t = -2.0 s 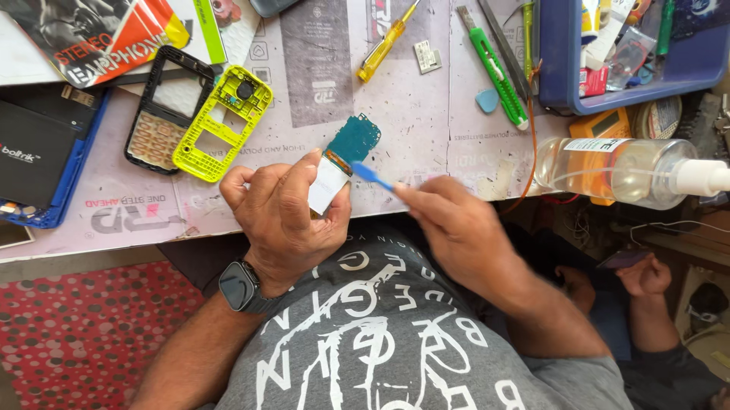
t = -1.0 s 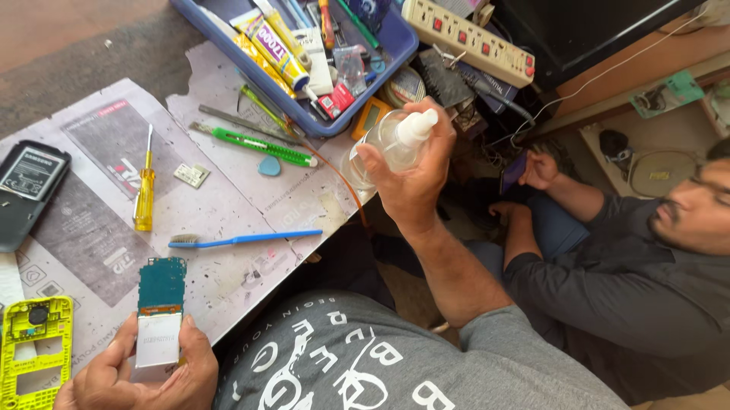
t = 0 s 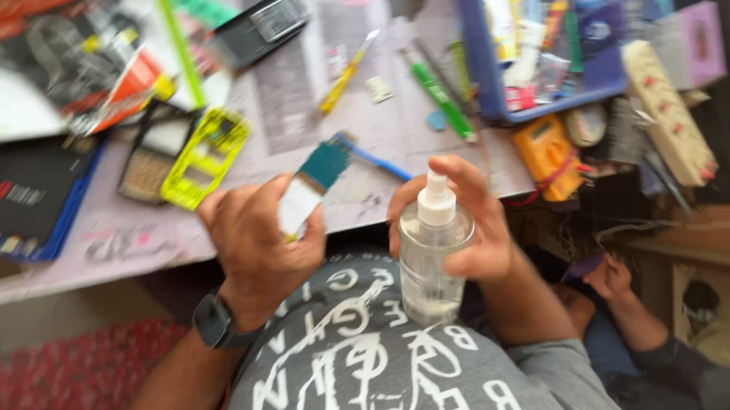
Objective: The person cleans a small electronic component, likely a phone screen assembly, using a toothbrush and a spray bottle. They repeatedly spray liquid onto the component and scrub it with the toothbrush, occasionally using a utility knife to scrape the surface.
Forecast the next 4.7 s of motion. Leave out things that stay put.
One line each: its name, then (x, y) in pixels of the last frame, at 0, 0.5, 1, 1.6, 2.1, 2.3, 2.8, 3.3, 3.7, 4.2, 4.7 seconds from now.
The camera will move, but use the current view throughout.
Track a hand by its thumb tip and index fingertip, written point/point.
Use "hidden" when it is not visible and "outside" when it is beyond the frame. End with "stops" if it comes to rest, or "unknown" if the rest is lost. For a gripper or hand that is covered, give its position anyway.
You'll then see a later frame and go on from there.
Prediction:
teal phone circuit board with white screen: (310, 186) (313, 182) (317, 185) (324, 188) (328, 187) (322, 192) (317, 196) (312, 191) stops
blue toothbrush: (386, 166) (386, 166) (386, 166) (386, 166) (386, 166) (386, 166) (386, 166) (407, 180) (356, 205) (366, 213) (360, 215)
clear spray bottle: (433, 251) (361, 210) (364, 212) (366, 214) (387, 214) (508, 180) (557, 158) stops
left hand: (313, 204)/(285, 176) (317, 201)/(292, 171) (320, 205)/(296, 172) (325, 207)/(300, 175) (329, 209)/(304, 174) (322, 215)/(297, 182) (318, 217)/(289, 189) (314, 209)/(288, 181) stops
right hand: (440, 275)/(432, 154) (342, 232)/(334, 157) (342, 228)/(341, 158) (345, 229)/(342, 163) (362, 233)/(378, 160) (462, 186)/(556, 127) (542, 189)/(634, 179) (412, 196)/(407, 172) (371, 221)/(353, 198) (373, 222)/(356, 197) (376, 227)/(353, 199)

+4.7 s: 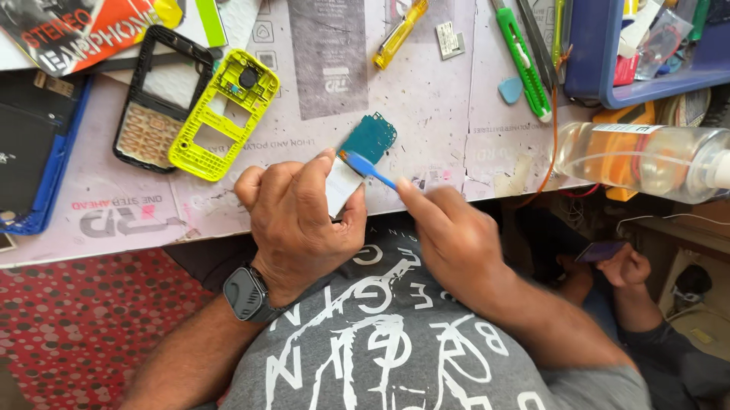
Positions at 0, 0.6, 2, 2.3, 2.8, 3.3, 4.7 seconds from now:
right hand: (417, 209)/(398, 176) (421, 211)/(399, 180) (416, 208)/(397, 176) (416, 210)/(399, 178) (417, 211)/(400, 181) (428, 204)/(412, 172) (429, 213)/(414, 182)

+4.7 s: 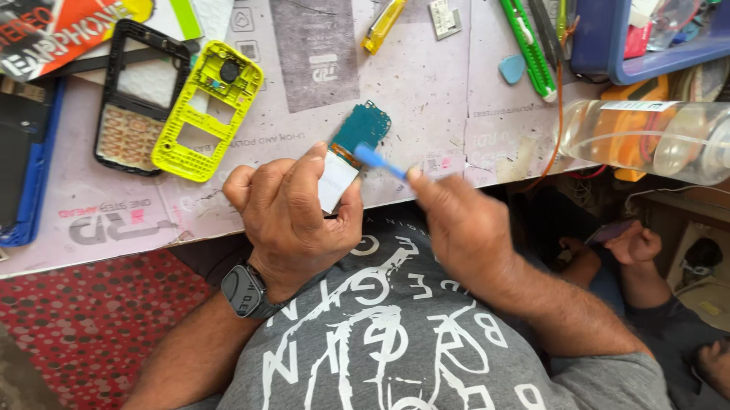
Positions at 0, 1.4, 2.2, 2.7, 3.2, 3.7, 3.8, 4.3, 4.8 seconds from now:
blue toothbrush: (400, 175) (387, 163) (423, 135) (468, 109) (460, 108) (460, 109) (467, 105) (478, 90) (478, 90)
green utility knife: (527, 47) (527, 47) (527, 47) (527, 47) (527, 47) (527, 47) (527, 47) (510, 25) (508, 122)
left hand: (342, 173)/(319, 149) (348, 178)/(321, 156) (342, 176)/(319, 155) (352, 170)/(327, 157) (353, 170)/(327, 156) (349, 176)/(329, 162) (353, 176)/(331, 161) (352, 174)/(332, 158) (359, 172)/(334, 150)
right hand: (428, 201)/(411, 170) (416, 192)/(398, 161) (438, 166)/(429, 142) (464, 121)/(478, 99) (457, 118)/(471, 98) (457, 120)/(469, 98) (463, 119)/(481, 91) (506, 50)/(522, 27) (505, 119)/(528, 72)

